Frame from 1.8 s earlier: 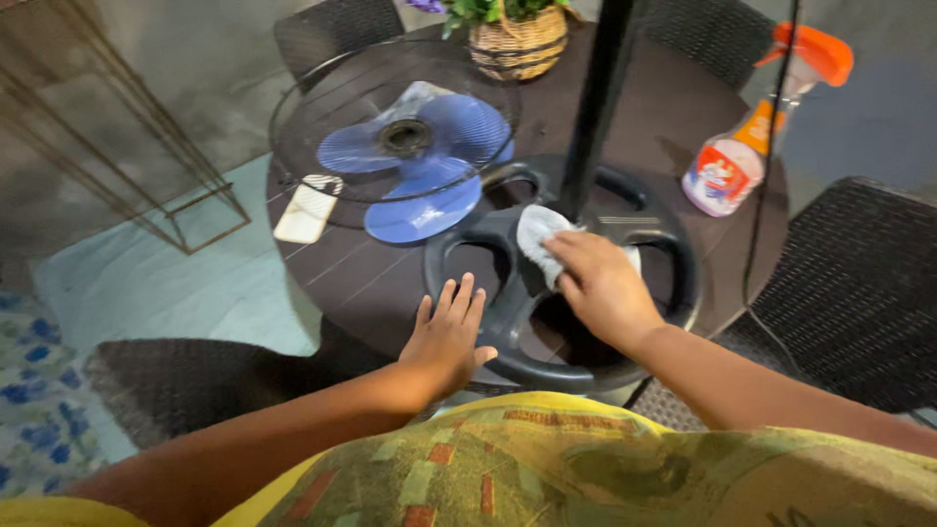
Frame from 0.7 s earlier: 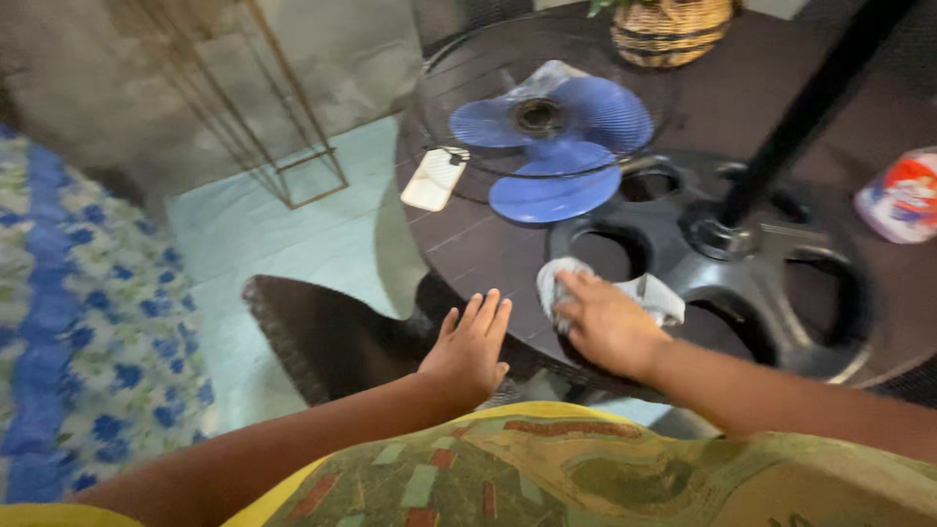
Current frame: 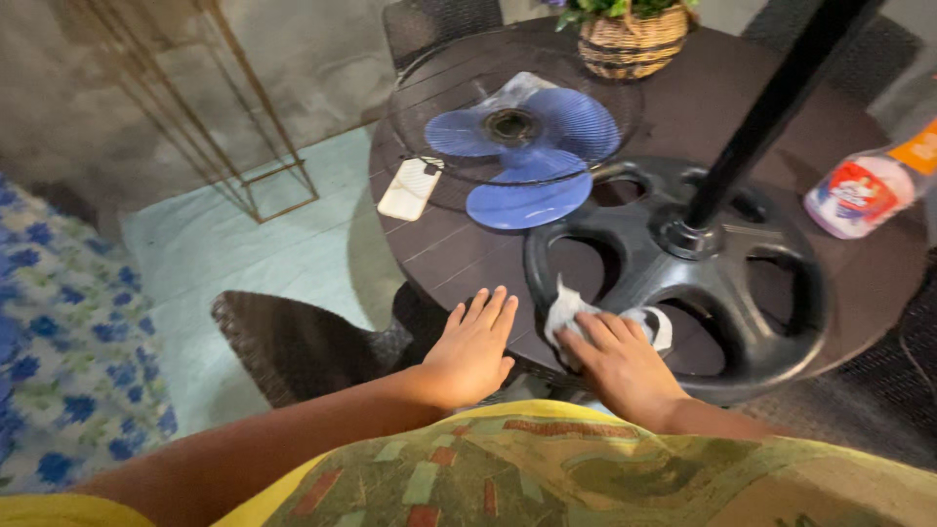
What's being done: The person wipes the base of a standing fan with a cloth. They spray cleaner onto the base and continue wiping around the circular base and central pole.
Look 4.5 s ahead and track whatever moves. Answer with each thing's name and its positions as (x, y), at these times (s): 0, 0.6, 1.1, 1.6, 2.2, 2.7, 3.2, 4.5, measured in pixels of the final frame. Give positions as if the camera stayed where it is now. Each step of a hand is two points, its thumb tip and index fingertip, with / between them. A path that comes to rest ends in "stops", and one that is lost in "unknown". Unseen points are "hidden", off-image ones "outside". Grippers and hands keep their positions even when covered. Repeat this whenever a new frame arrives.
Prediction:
light grey cleaning cloth: (586, 325) (646, 250) (637, 250) (644, 265) (628, 317) (699, 366) (650, 357) (790, 319)
left hand: (507, 365)/(510, 299) (547, 377)/(579, 322) (548, 373)/(581, 322) (542, 378)/(576, 323) (542, 369)/(561, 301) (553, 370)/(582, 305) (554, 378)/(587, 310) (561, 374)/(589, 307)
right hand: (589, 372)/(563, 329) (638, 297)/(646, 253) (620, 256)/(640, 214) (630, 305)/(647, 257) (592, 343)/(602, 301) (674, 415)/(670, 351) (613, 354)/(634, 344) (853, 296)/(854, 274)

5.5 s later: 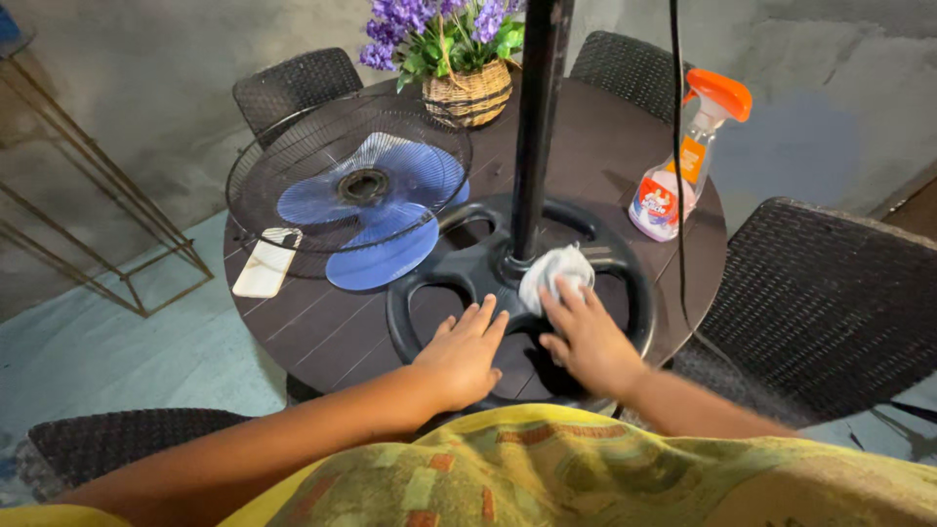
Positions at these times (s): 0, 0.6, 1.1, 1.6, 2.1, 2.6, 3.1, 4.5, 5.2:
light grey cleaning cloth: (556, 278) (554, 268) (550, 237) (565, 259) (573, 255) (604, 357) (585, 336) (498, 286) (465, 335)
left hand: (495, 378)/(500, 315) (526, 359)/(523, 287) (524, 360)/(524, 285) (515, 359)/(526, 286) (510, 359)/(526, 289) (508, 359)/(522, 286) (490, 368)/(502, 302) (436, 363)/(444, 337) (446, 359)/(453, 335)
right hand: (542, 340)/(542, 290) (562, 279)/(559, 259) (545, 241)/(533, 234) (545, 243)/(530, 234) (565, 287)/(567, 261) (616, 379)/(607, 363) (605, 385)/(586, 348) (506, 317)/(499, 286) (483, 381)/(459, 352)

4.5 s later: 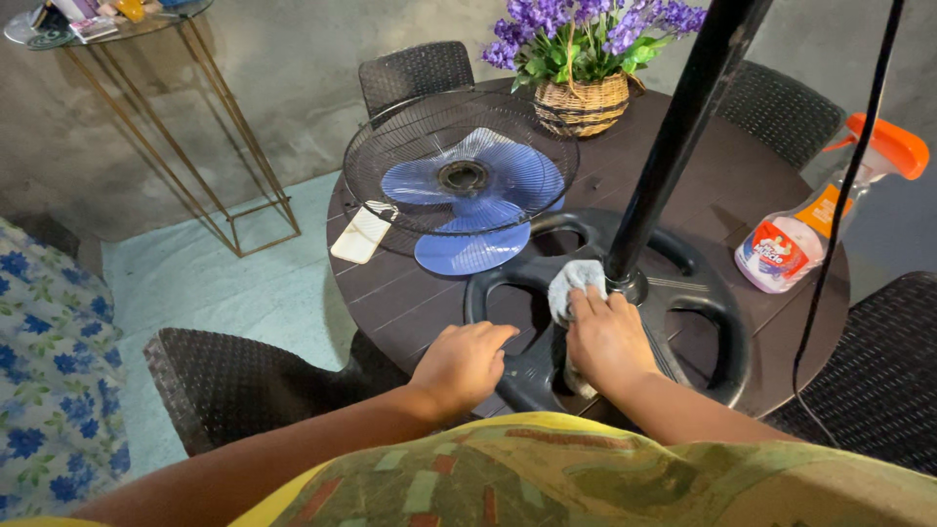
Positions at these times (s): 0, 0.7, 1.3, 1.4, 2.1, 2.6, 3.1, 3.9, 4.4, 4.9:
light grey cleaning cloth: (577, 296) (533, 336) (547, 342) (522, 397) (562, 385) (660, 403) (669, 388) (700, 285) (721, 314) (695, 389)
left hand: (501, 355)/(513, 332) (511, 354)/(522, 332) (521, 344)/(539, 301) (520, 339)/(537, 296) (516, 346)/(539, 297) (548, 404)/(560, 340) (573, 415)/(576, 323) (562, 384)/(578, 324) (569, 413)/(575, 323) (570, 422)/(574, 321)
right hand: (577, 328)/(577, 296) (541, 385)/(523, 350) (556, 381)/(540, 346) (531, 423)/(512, 406) (597, 367)/(576, 372) (681, 431)/(676, 394) (670, 450)/(669, 398) (698, 294)/(704, 274) (716, 326)/(726, 298) (701, 395)/(708, 389)

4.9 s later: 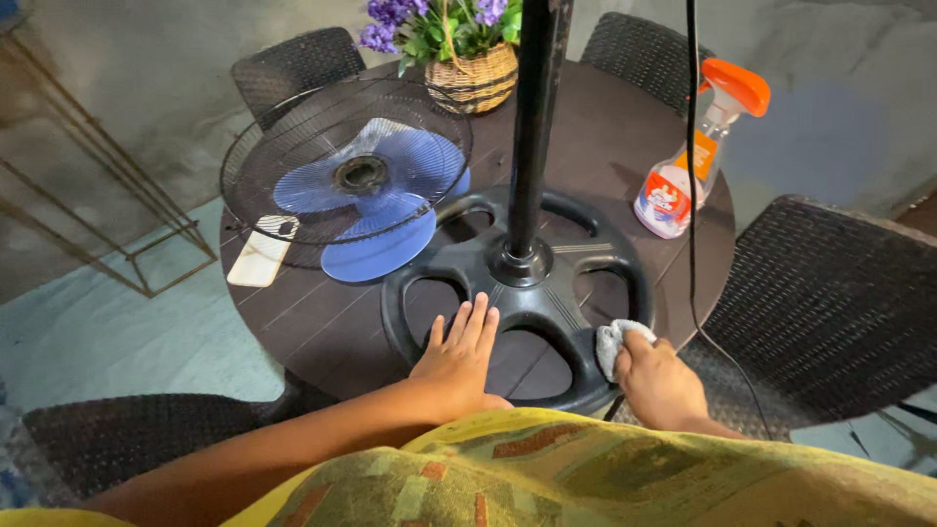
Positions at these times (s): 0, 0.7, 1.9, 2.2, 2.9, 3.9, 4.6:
light grey cleaning cloth: (619, 347) (618, 359) (525, 413) (607, 398) (567, 281) (638, 289) (635, 284)
left hand: (505, 411)/(491, 309) (498, 415)/(499, 309) (486, 375)/(505, 311) (474, 406)/(495, 320) (472, 410)/(488, 327) stops
right hand: (624, 352)/(631, 343) (631, 347)/(651, 342) (550, 402)/(541, 400) (605, 380)/(624, 370) (552, 323)/(565, 284) (661, 268)/(670, 269) (634, 279)/(648, 252)

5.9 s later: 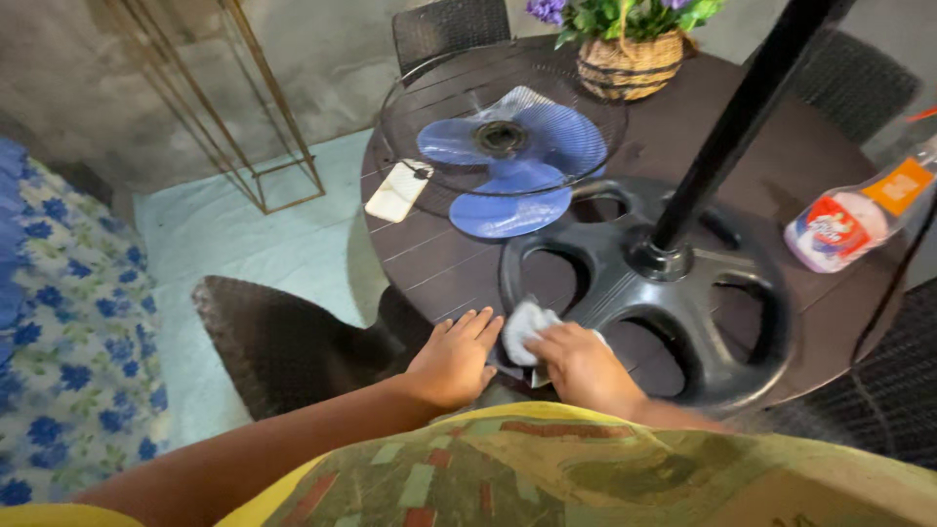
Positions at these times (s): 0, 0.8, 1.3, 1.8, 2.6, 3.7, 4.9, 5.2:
light grey cleaning cloth: (533, 335) (532, 340) (541, 341) (618, 267) (636, 376) (685, 398) (704, 311) (707, 335)
left hand: (491, 374)/(496, 319) (464, 369)/(471, 317) (491, 369)/(502, 314) (506, 390)/(533, 334) (513, 381)/(536, 334) (545, 373)/(544, 367) (598, 358)/(614, 313) (602, 378)/(618, 313)
right hand: (554, 369)/(531, 344) (557, 381)/(531, 353) (549, 386)/(525, 341) (600, 293)/(617, 252) (594, 419)/(588, 367) (614, 422)/(625, 380) (667, 319)/(689, 282) (670, 361)/(692, 319)

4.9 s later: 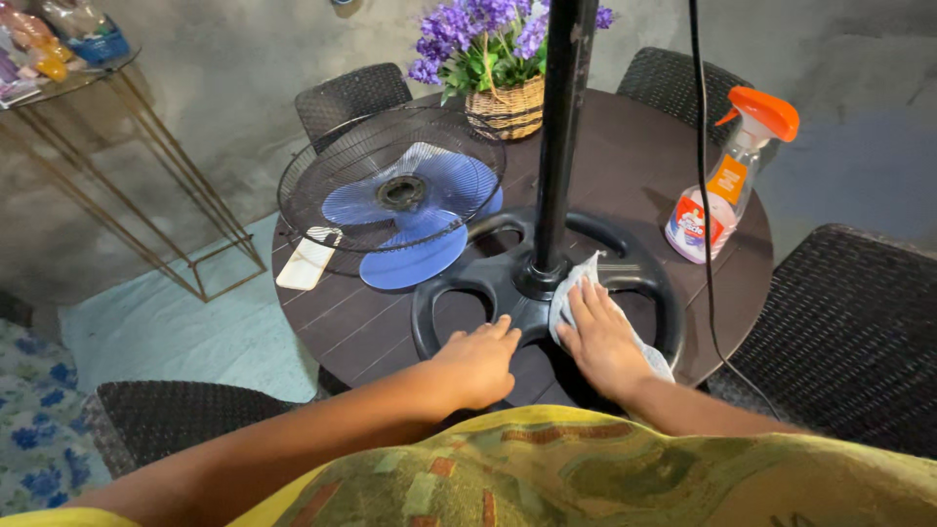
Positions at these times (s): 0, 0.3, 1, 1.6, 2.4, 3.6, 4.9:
light grey cleaning cloth: (593, 310) (604, 332) (653, 261) (666, 324) (610, 334) (493, 294) (600, 307)
left hand: (504, 377)/(514, 331) (513, 395)/(519, 330) (518, 391)/(519, 338) (509, 390)/(519, 331) (502, 391)/(517, 333) (460, 423)/(474, 381) (459, 412)/(482, 362)
right hand: (563, 325)/(576, 287) (579, 364)/(588, 320) (638, 269)/(638, 250) (642, 355)/(653, 336) (609, 346)/(613, 330) (508, 329)/(495, 302) (621, 338)/(618, 301)

